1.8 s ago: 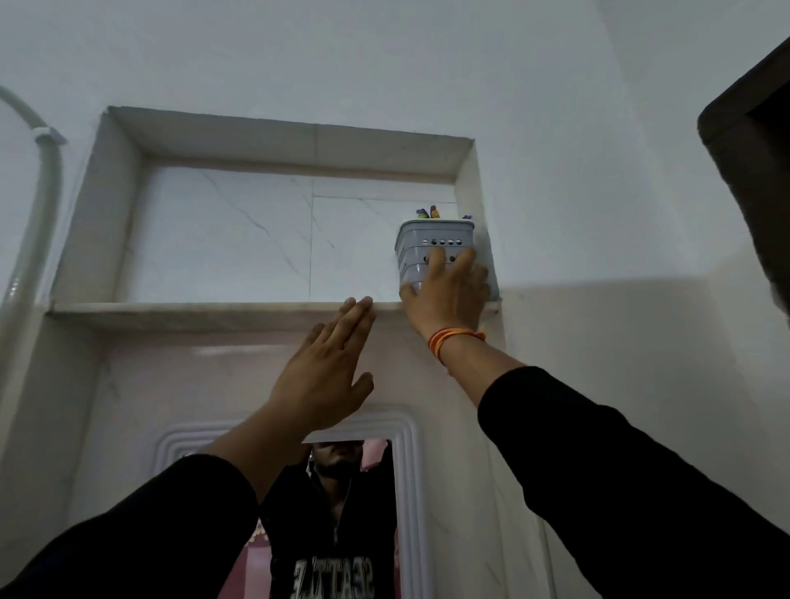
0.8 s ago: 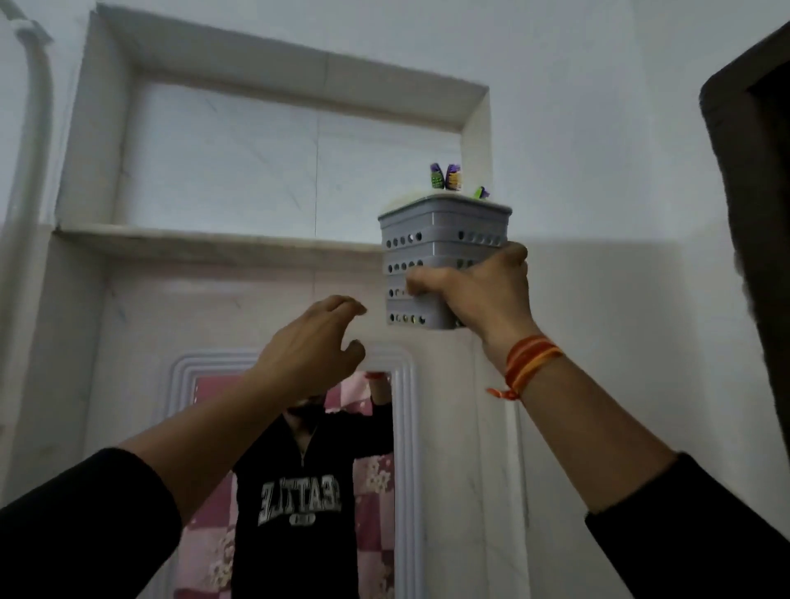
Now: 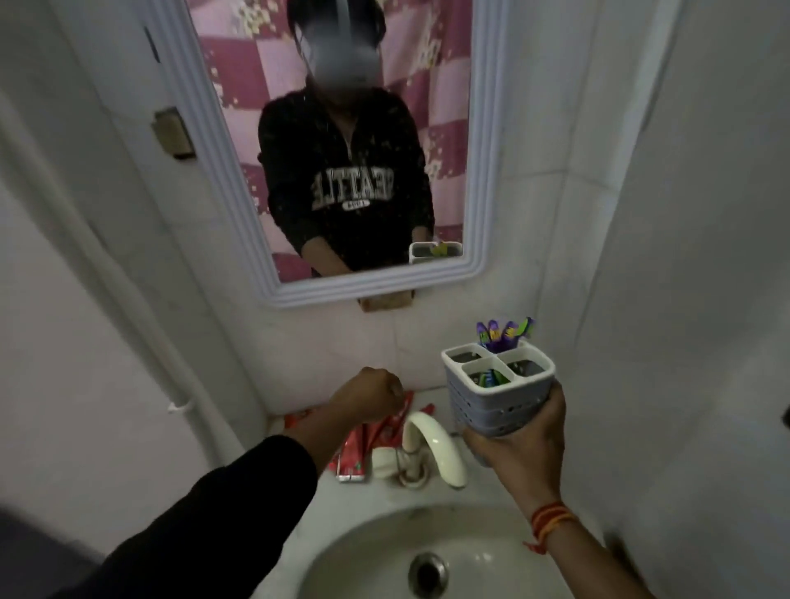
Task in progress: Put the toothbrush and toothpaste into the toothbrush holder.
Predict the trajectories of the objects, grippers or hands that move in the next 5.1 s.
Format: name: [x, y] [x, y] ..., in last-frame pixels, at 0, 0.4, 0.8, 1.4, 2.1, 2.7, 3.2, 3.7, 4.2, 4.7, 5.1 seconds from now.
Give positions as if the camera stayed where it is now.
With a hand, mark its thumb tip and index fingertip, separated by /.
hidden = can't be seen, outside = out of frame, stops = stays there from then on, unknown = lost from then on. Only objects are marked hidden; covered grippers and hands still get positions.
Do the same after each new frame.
grey perforated toothbrush holder: [499, 389] [493, 446] [489, 442] [496, 461] [492, 446] [495, 459] [491, 449] [490, 450] [491, 448] [499, 457] [491, 448]
small red toothpaste tube: [422, 413] [427, 410] [448, 387] [515, 444] hidden hidden hidden hidden hidden hidden hidden
small red toothpaste tube: hidden hidden hidden [421, 395] [436, 410] [525, 433] hidden hidden hidden hidden hidden
large red toothpaste tube: hidden hidden hidden [463, 382] [463, 382] [463, 382] [463, 382] [471, 361] [585, 348] [630, 397] [536, 413]
red toothpaste tube with white cap: [352, 452] [352, 452] [352, 452] [352, 452] [352, 452] [352, 452] [352, 452] [352, 452] [352, 452] [379, 434] [400, 420]
left hand: [395, 409]/[395, 408] [432, 424]/[413, 421] [446, 403]/[438, 397] [524, 430]/[513, 422] [436, 414]/[417, 408] [520, 430]/[503, 421] [396, 413]/[386, 400] [416, 402]/[405, 390] [483, 398]/[505, 355] [495, 428]/[497, 406] [419, 394]/[410, 395]
right hand: [458, 433]/[531, 373] [449, 502]/[518, 441] [449, 492]/[513, 435] [471, 504]/[505, 439] [477, 507]/[503, 441] [472, 504]/[504, 441] [470, 497]/[502, 444] [469, 492]/[501, 446] [470, 497]/[502, 441] [473, 503]/[507, 438] [469, 484]/[497, 439]

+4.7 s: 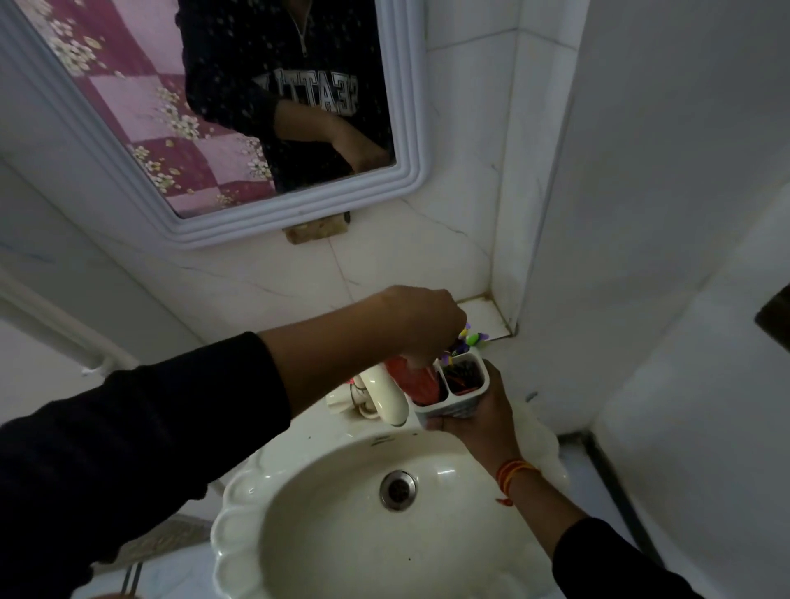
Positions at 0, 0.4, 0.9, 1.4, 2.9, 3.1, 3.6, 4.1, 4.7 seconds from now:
large red toothpaste tube: [416, 378] [407, 366] [385, 351] [392, 386] hidden hidden hidden hidden hidden
red toothpaste tube with white cap: [337, 352] [343, 354] [358, 324] [381, 333] [402, 381] [408, 384] [410, 383] [392, 375] [409, 386]
slim red toothpaste tube: hidden hidden hidden hidden [342, 335] [387, 322] [415, 354] [413, 356] hidden
flat red toothpaste tube: [267, 356] [267, 356] [267, 356] [267, 356] [267, 356] [273, 355] [288, 355] [303, 354] [399, 344]
left hand: [434, 361]/[439, 337] [365, 329]/[358, 330] [368, 345]/[355, 337] [402, 322]/[403, 285] [346, 342]/[342, 334] [377, 326]/[385, 308] [349, 311]/[346, 318] [293, 357]/[288, 346] [399, 334]/[399, 316]
right hand: [426, 430]/[460, 365] [419, 414]/[453, 366] [428, 405]/[452, 367] [419, 422]/[459, 365] [425, 418]/[454, 360] [444, 398]/[449, 368] [441, 403]/[446, 367] [418, 422]/[454, 360] [422, 386]/[438, 368]

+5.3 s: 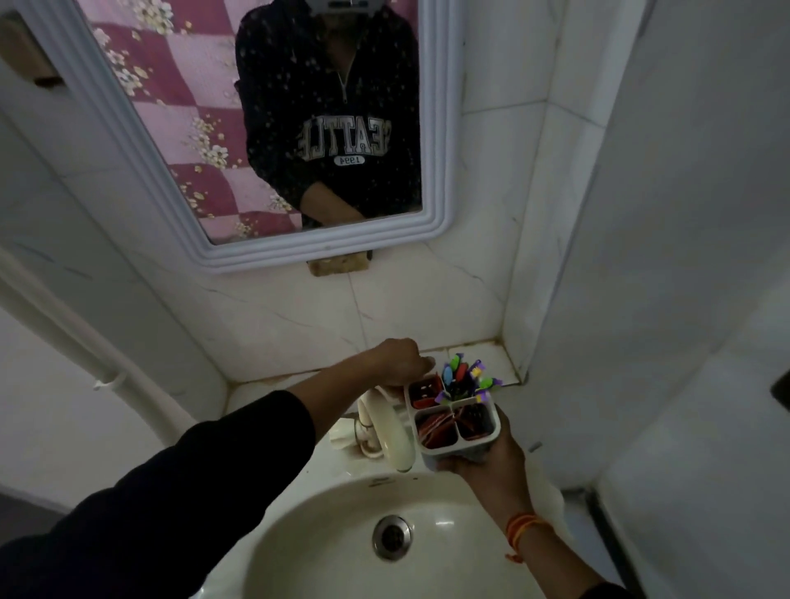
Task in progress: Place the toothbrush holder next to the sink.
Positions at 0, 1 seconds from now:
grey perforated toothbrush holder: [453, 417] [472, 356]
flat red toothpaste tube: [425, 398] [452, 327]
left hand: [432, 356]/[412, 381] [410, 314]/[404, 328]
right hand: [434, 443]/[462, 410] [478, 385]/[494, 361]

